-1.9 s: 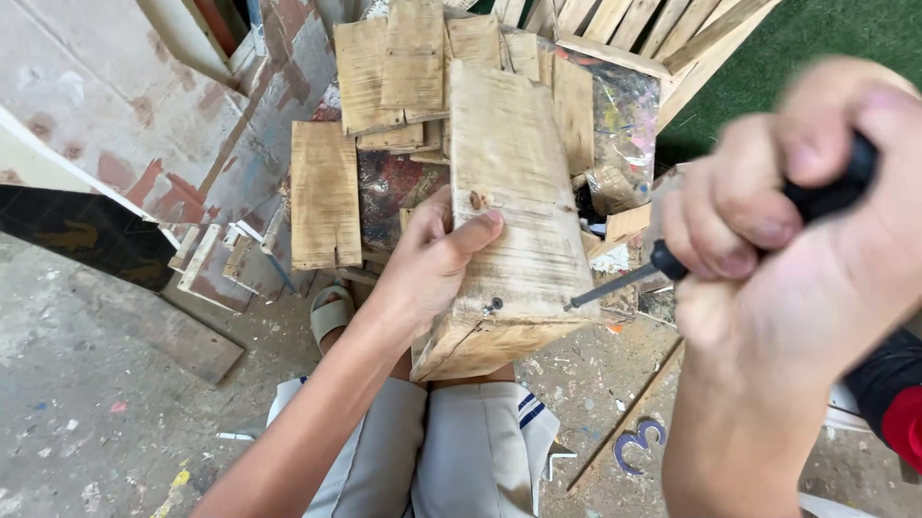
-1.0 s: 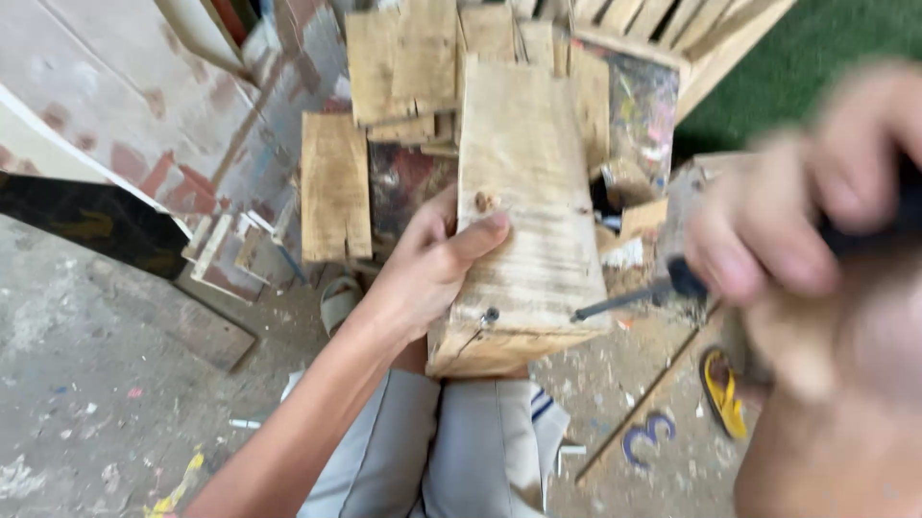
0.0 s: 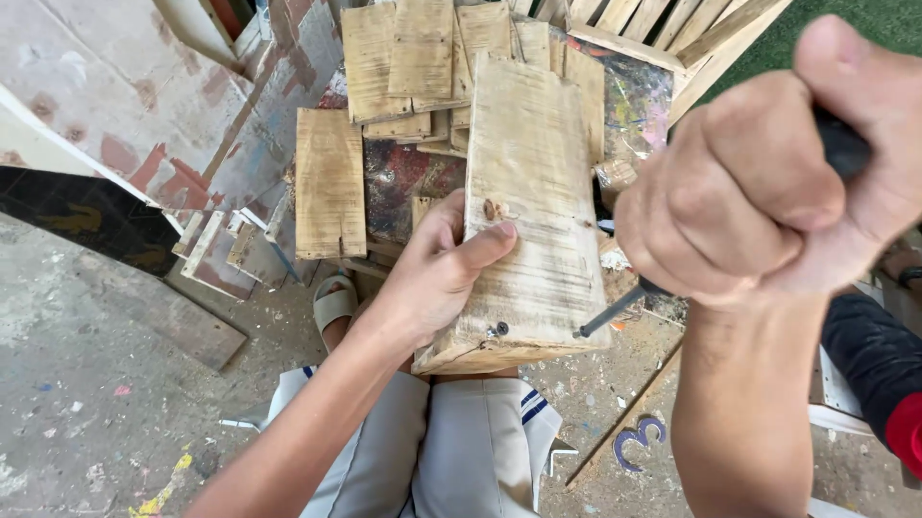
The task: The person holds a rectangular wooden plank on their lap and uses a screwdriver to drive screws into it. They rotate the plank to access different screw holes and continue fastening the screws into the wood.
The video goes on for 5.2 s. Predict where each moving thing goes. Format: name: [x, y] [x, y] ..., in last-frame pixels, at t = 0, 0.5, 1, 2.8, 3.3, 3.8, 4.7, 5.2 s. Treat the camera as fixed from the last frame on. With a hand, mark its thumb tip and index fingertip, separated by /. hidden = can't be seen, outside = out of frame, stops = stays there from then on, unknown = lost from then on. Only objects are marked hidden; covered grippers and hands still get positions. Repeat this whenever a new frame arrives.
wooden plank assembly: [530, 213] [522, 212] [534, 220] [520, 211] [514, 214] [516, 219] [514, 220] [510, 214]
black-handled screwdriver: [677, 266] [687, 297] [700, 241] hidden hidden [667, 298] [648, 274] [828, 243]
left hand: [515, 225]/[520, 219] [505, 223]/[511, 216] [524, 228]/[535, 210] [506, 232]/[516, 213] [503, 225]/[510, 201] [499, 232]/[505, 206] [498, 220]/[498, 202] [496, 243]/[503, 211]
right hand: [829, 38]/[816, 215] [880, 207]/[847, 261] [711, 184]/[765, 239] unknown

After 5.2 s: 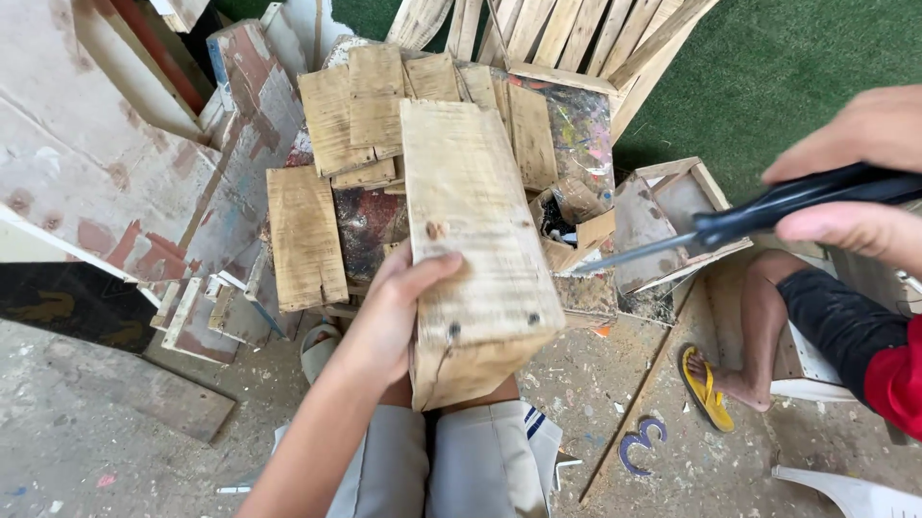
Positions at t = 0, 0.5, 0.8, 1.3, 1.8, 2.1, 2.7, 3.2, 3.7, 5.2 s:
wooden plank assembly: [473, 237] [501, 168] [485, 170] [468, 171] [446, 173] [401, 181] [375, 170] [460, 142] [462, 153] [461, 157]
black-handled screwdriver: [735, 224] [743, 178] [671, 168] [688, 177] [544, 226] [444, 168] [432, 163] [514, 104] [700, 194] [528, 112]
left hand: [463, 265]/[467, 237] [500, 164]/[498, 157] [472, 180]/[479, 183] [456, 185]/[460, 180] [429, 183]/[436, 164] [371, 182]/[385, 177] [339, 172]/[351, 158] [442, 147]/[444, 133] [446, 150]/[435, 150] [443, 150]/[440, 153]
right hand: [788, 234]/[763, 181] [783, 173]/[783, 149] [699, 171]/[695, 150] [737, 167]/[731, 145] [527, 239]/[539, 238] [432, 200]/[443, 154] [424, 176]/[428, 144] [506, 110]/[520, 95] [692, 189]/[694, 175] [525, 46]/[552, 116]

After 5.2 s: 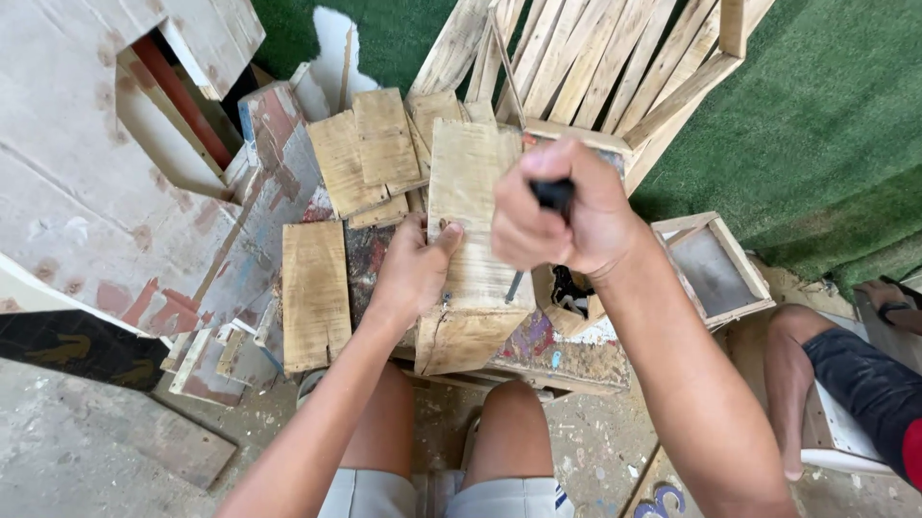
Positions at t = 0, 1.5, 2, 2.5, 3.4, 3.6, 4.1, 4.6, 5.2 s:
black-handled screwdriver: [542, 223] [544, 264] [547, 250] [548, 256] [524, 283] [535, 275] [551, 269] [532, 265] [532, 276]
left hand: [458, 232]/[455, 232] [462, 230]/[414, 215] [457, 228]/[447, 246] [455, 236]/[455, 241] [454, 237]/[449, 240] [454, 235]/[447, 246] [456, 242]/[448, 258] [457, 234]/[454, 239] [455, 244]/[433, 225]
right hand: [540, 165]/[565, 226] [575, 271]/[543, 244] [565, 283]/[557, 221] [566, 281]/[564, 220] [576, 244]/[551, 255] [572, 270]/[554, 248] [580, 280]/[578, 250] [555, 268]/[549, 241] [609, 238]/[562, 249]

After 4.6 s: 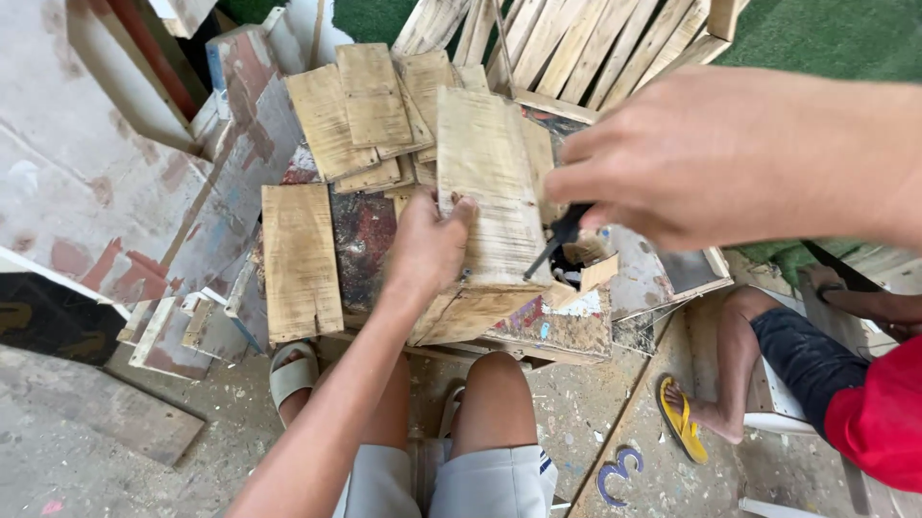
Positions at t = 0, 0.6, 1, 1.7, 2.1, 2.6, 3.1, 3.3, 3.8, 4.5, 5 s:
black-handled screwdriver: [563, 232] [562, 244] [566, 236] [532, 228] [521, 215] [518, 220] [523, 221] [522, 215] [494, 222] [505, 236] [506, 230]
left hand: [470, 200]/[463, 206] [469, 211]/[440, 191] [473, 205]/[467, 202] [466, 205]/[463, 196] [464, 201]/[461, 202] [462, 202]/[462, 208] [461, 202]/[462, 199] [461, 200]/[460, 207] stops
right hand: [589, 236]/[581, 207] [645, 206]/[596, 216] [593, 240]/[594, 203] [548, 237]/[545, 205] [534, 222]/[532, 188] [534, 227]/[532, 195] [540, 221]/[541, 194] [527, 202]/[545, 197] [537, 218]/[498, 212] [533, 250]/[553, 194] [558, 223]/[522, 199]

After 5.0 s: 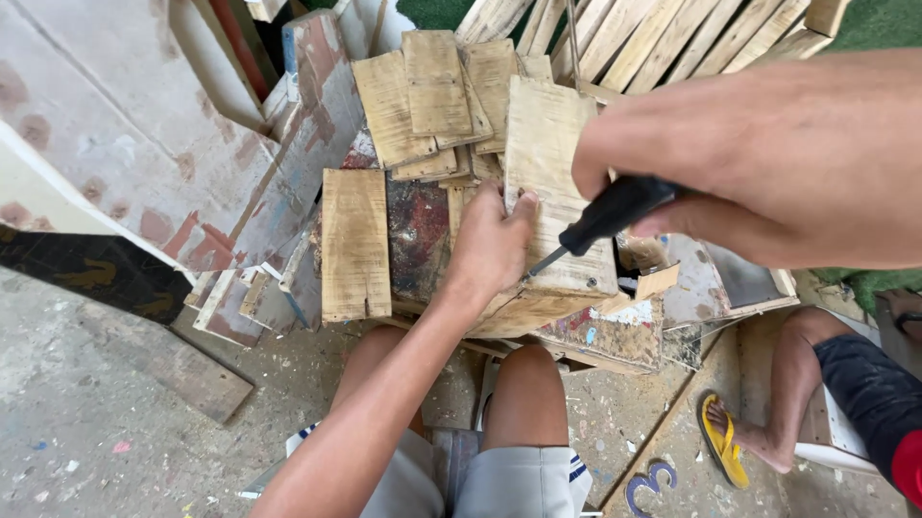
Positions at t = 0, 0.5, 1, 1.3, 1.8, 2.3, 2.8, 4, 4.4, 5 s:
black-handled screwdriver: [588, 230] [581, 226] [580, 226] [573, 227] [579, 229] [589, 217] [588, 228] [574, 248] [590, 232] [605, 210]
left hand: [531, 197]/[531, 201] [530, 194]/[529, 193] [528, 196]/[529, 189] [528, 195]/[529, 201] [529, 198]/[534, 191] [530, 190]/[529, 191] [531, 196]/[524, 200] [527, 197]/[522, 196] [530, 199]/[520, 192] [523, 196]/[493, 186]
right hand: [647, 227]/[608, 199] [624, 222]/[604, 187] [571, 206]/[659, 198] [599, 234]/[617, 188] [601, 242]/[604, 202] [572, 200]/[678, 199] [603, 255]/[602, 174] [603, 246]/[628, 224] [567, 204]/[663, 219] [618, 127]/[643, 209]

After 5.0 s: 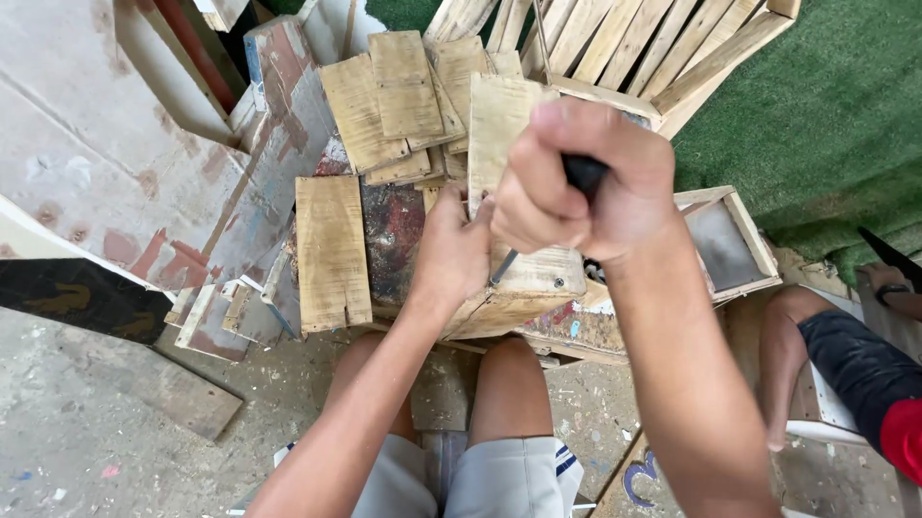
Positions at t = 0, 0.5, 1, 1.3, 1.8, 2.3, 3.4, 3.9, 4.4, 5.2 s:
wooden plank assembly: [519, 209] [521, 205] [526, 224] [521, 202] [512, 204] [520, 197] [514, 196] [523, 198] [519, 200] [475, 221]
black-handled screwdriver: [547, 209] [539, 217] [530, 212] [544, 192] [515, 228] [540, 253] [550, 229] [748, 276] [630, 356] [652, 204]
left hand: [492, 195]/[464, 186] [493, 197]/[489, 187] [495, 200]/[499, 196] [493, 200]/[483, 214] [507, 210]/[489, 195] [493, 198]/[499, 198] [490, 203]/[494, 202] [493, 195]/[466, 185] [487, 199]/[504, 219] [547, 247]/[536, 231]
right hand: [550, 124]/[587, 205] [526, 168]/[571, 215] [514, 106]/[478, 141] [534, 81]/[601, 195] [520, 131]/[518, 181] [582, 274]/[565, 237] [568, 256]/[569, 171] [686, 293]/[709, 274] [613, 304]/[636, 322] [648, 211]/[645, 216]

